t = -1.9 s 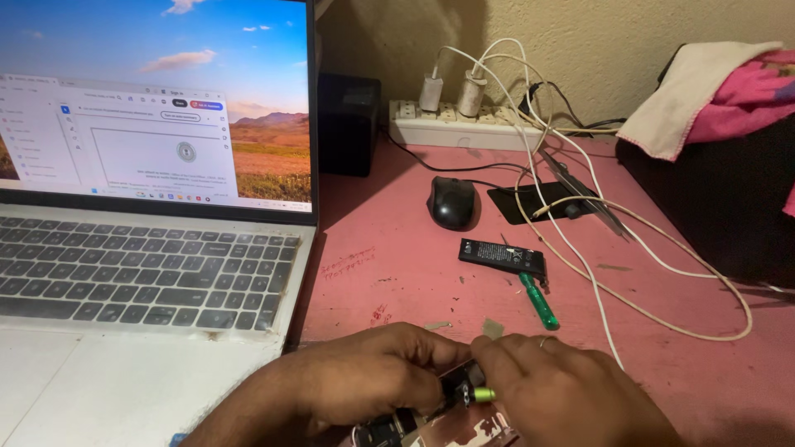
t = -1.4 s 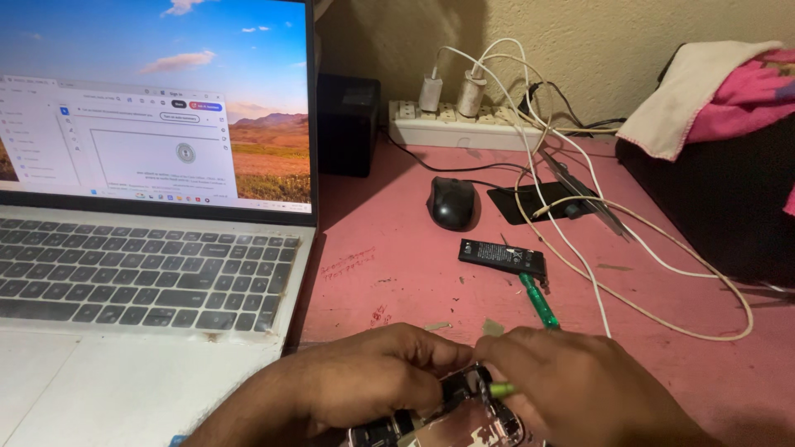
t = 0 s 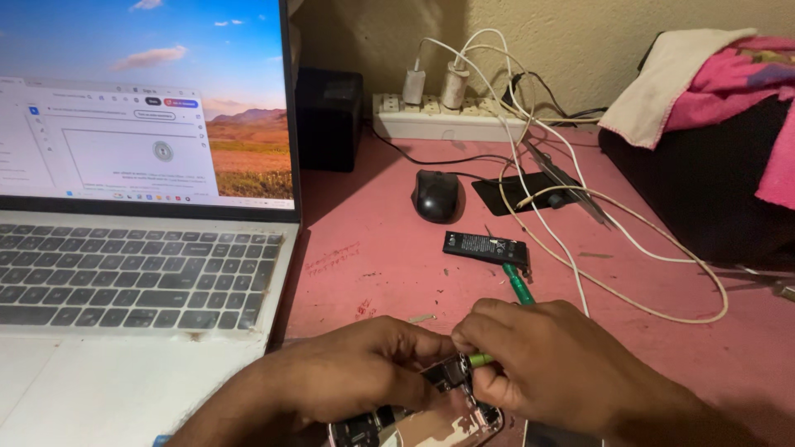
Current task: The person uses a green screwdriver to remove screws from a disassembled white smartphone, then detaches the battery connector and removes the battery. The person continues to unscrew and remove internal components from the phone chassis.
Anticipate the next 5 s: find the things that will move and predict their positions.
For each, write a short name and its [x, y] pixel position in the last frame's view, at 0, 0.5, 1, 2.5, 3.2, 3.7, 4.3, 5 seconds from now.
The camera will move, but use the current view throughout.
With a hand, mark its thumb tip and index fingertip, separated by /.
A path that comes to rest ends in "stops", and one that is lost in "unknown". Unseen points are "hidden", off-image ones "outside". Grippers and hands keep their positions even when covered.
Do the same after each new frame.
lime green precision screwdriver: [482, 359] [541, 320] [515, 337] [511, 394] [510, 399] [561, 381] [566, 375] [515, 407]
left hand: [434, 408]/[477, 393] [433, 403]/[495, 355] [437, 401]/[477, 393] [438, 401]/[476, 393] [422, 396]/[477, 372] [416, 393]/[469, 353] [425, 393]/[466, 367] [417, 395]/[463, 356]
right hand: [484, 374]/[466, 346] [540, 334]/[562, 235] [512, 351]/[522, 268] [544, 427]/[551, 387] [551, 426]/[554, 384] [549, 430]/[531, 393] [546, 424]/[517, 387] [548, 430]/[542, 407]

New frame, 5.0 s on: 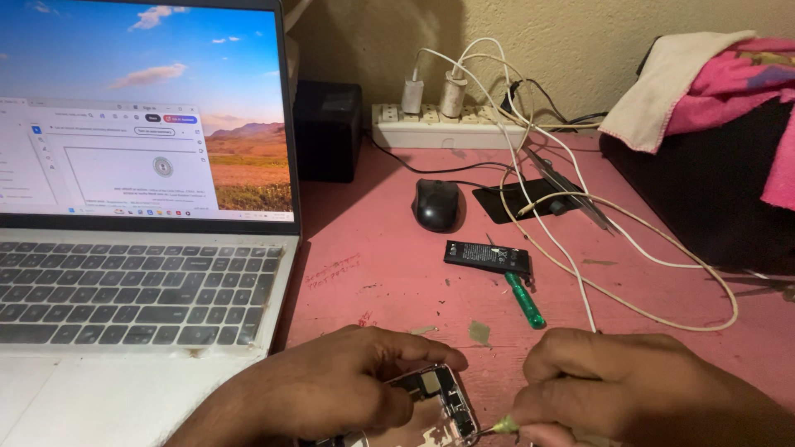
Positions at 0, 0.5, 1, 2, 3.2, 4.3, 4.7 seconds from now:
opened smartphone chassis: [407, 423] [415, 426] [423, 426] [415, 423] [416, 419] [438, 329] [437, 324]
lime green precision screwdriver: [509, 425] [533, 399] [538, 392] [496, 428] [557, 416] [497, 297] [486, 289]
left hand: [408, 414]/[456, 372] [421, 421]/[473, 411] [431, 439]/[467, 426] [408, 408]/[434, 346] [402, 411]/[440, 350] [464, 353]/[456, 330] [432, 334]/[438, 293]
right hand: outside/[537, 425] [534, 430]/[525, 403] [533, 424]/[535, 373] outside/[539, 420] outside/[528, 410] [512, 312]/[489, 276] [516, 313]/[490, 283]

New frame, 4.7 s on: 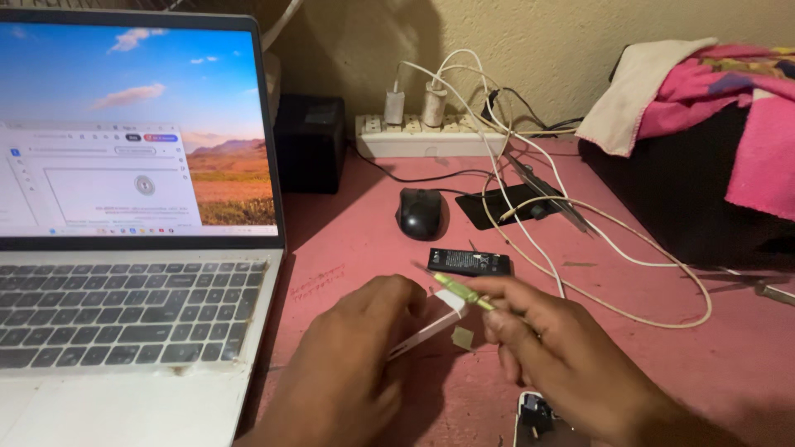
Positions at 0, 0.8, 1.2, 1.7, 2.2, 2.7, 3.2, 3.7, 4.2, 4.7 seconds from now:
opened smartphone chassis: [420, 333] [462, 375] [466, 389] [467, 389] [466, 390] [460, 392] [463, 393] [471, 392] [474, 398] [477, 398]
lime green precision screwdriver: [470, 296] [578, 250] [570, 261] [586, 252] [585, 268] [574, 276] [558, 292] [568, 306] [553, 278] [548, 278]
left hand: [415, 343]/[420, 302] [463, 403]/[460, 283] [473, 401]/[459, 300] [474, 408]/[462, 304] [470, 408]/[458, 306] [474, 359]/[455, 319] [461, 362]/[470, 323] [471, 365]/[489, 337] [476, 377]/[494, 335] [482, 372]/[505, 346]
right hand: [499, 319]/[473, 289] [595, 240]/[576, 231] [552, 275]/[597, 188] [565, 273]/[650, 165] [554, 303]/[650, 193] [544, 309]/[631, 199] [528, 333]/[611, 230] [523, 330]/[637, 256] [526, 317]/[591, 209] [520, 313]/[596, 206]

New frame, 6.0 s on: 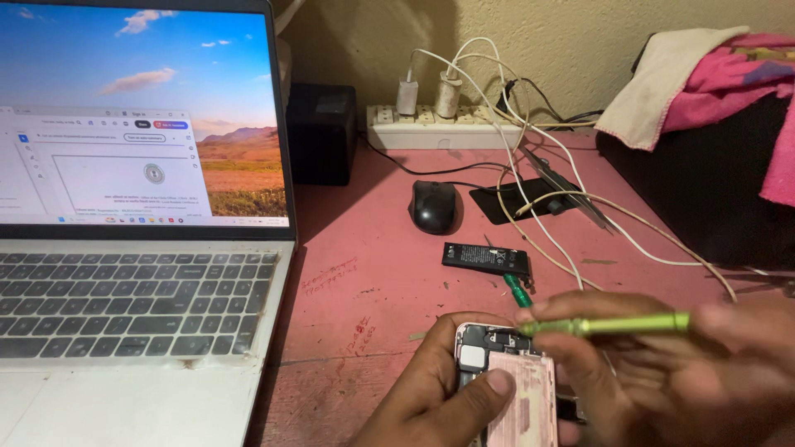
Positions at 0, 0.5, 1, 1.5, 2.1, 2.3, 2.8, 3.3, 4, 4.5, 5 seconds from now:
opened smartphone chassis: [507, 397] [503, 399] [503, 399] [498, 399] [439, 301] [420, 304] [418, 305] [412, 316] [432, 321] stops
lime green precision screwdriver: [602, 325] [597, 296] [600, 299] [525, 308] [542, 304] [531, 320] [544, 360] [561, 273] [591, 337] [595, 325] [595, 340]
left hand: [502, 367]/[517, 333] [499, 368]/[516, 338] [505, 367]/[522, 337] [501, 392]/[499, 327] [396, 289]/[385, 258] [443, 308]/[438, 295] [453, 327]/[447, 282] [442, 332]/[423, 291] [473, 358]/[466, 289] [474, 355]/[467, 290] [468, 361]/[469, 303]
right hand: [564, 323]/[657, 270] [559, 309]/[664, 252] [561, 312]/[677, 231] [504, 377]/[486, 329] [524, 317]/[524, 327] [508, 340]/[509, 358] [521, 341]/[524, 377] [556, 286]/[595, 181] [542, 349]/[676, 281] [543, 335]/[670, 259] [555, 358]/[604, 283]

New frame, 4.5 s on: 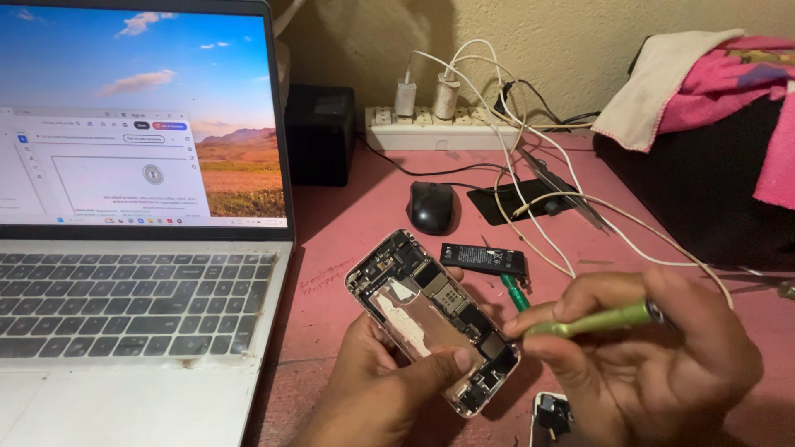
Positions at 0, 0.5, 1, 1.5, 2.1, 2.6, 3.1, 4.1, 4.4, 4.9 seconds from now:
opened smartphone chassis: [432, 323] [431, 323] [447, 331] [449, 339] [428, 322] [425, 327] [424, 327] [411, 330] stops
lime green precision screwdriver: [589, 324] [589, 339] [623, 330] [580, 317] [543, 307] [541, 319] [537, 321] [506, 363] [507, 366] [534, 359]
left hand: [471, 354]/[464, 290] [464, 360]/[466, 303] [475, 372]/[476, 298] [471, 384]/[462, 296] [442, 357]/[422, 276] [438, 348]/[420, 286] [439, 349]/[417, 282] [429, 355]/[399, 291] [426, 358]/[398, 293] [427, 359]/[410, 282]
right hand: [539, 334]/[662, 259] [550, 356]/[598, 282] [702, 279]/[596, 322] [536, 350]/[627, 241] [513, 341]/[580, 234] [516, 356]/[574, 254] [515, 353]/[574, 251] [533, 391]/[523, 353] [535, 398]/[517, 352] [549, 403]/[511, 357]

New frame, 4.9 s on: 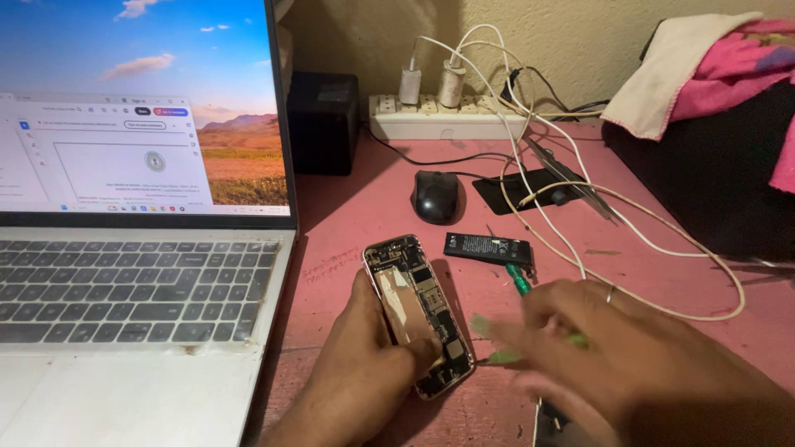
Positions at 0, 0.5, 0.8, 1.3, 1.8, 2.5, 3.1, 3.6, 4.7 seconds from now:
opened smartphone chassis: [419, 315] [418, 300] [465, 368] [396, 285] [405, 302] [413, 320] [407, 326] [408, 325] [416, 330]
lime green precision screwdriver: [540, 349] [532, 331] [548, 292] [541, 288] [546, 318] [516, 343] [491, 375] [486, 368] [495, 387]
left hand: [431, 348]/[414, 271] [433, 327]/[424, 270] [473, 392]/[439, 352] [412, 318]/[428, 287] [430, 325]/[441, 258] [443, 348]/[453, 283] [431, 353]/[448, 287] [430, 354]/[462, 292] [429, 361]/[457, 283]
right hand: [556, 394]/[516, 347] [540, 377]/[523, 317] [536, 305]/[527, 290] [523, 298]/[535, 279] [516, 326]/[520, 314] [507, 369]/[498, 324] [504, 402]/[485, 340] [503, 395]/[489, 348] [517, 402]/[484, 364]

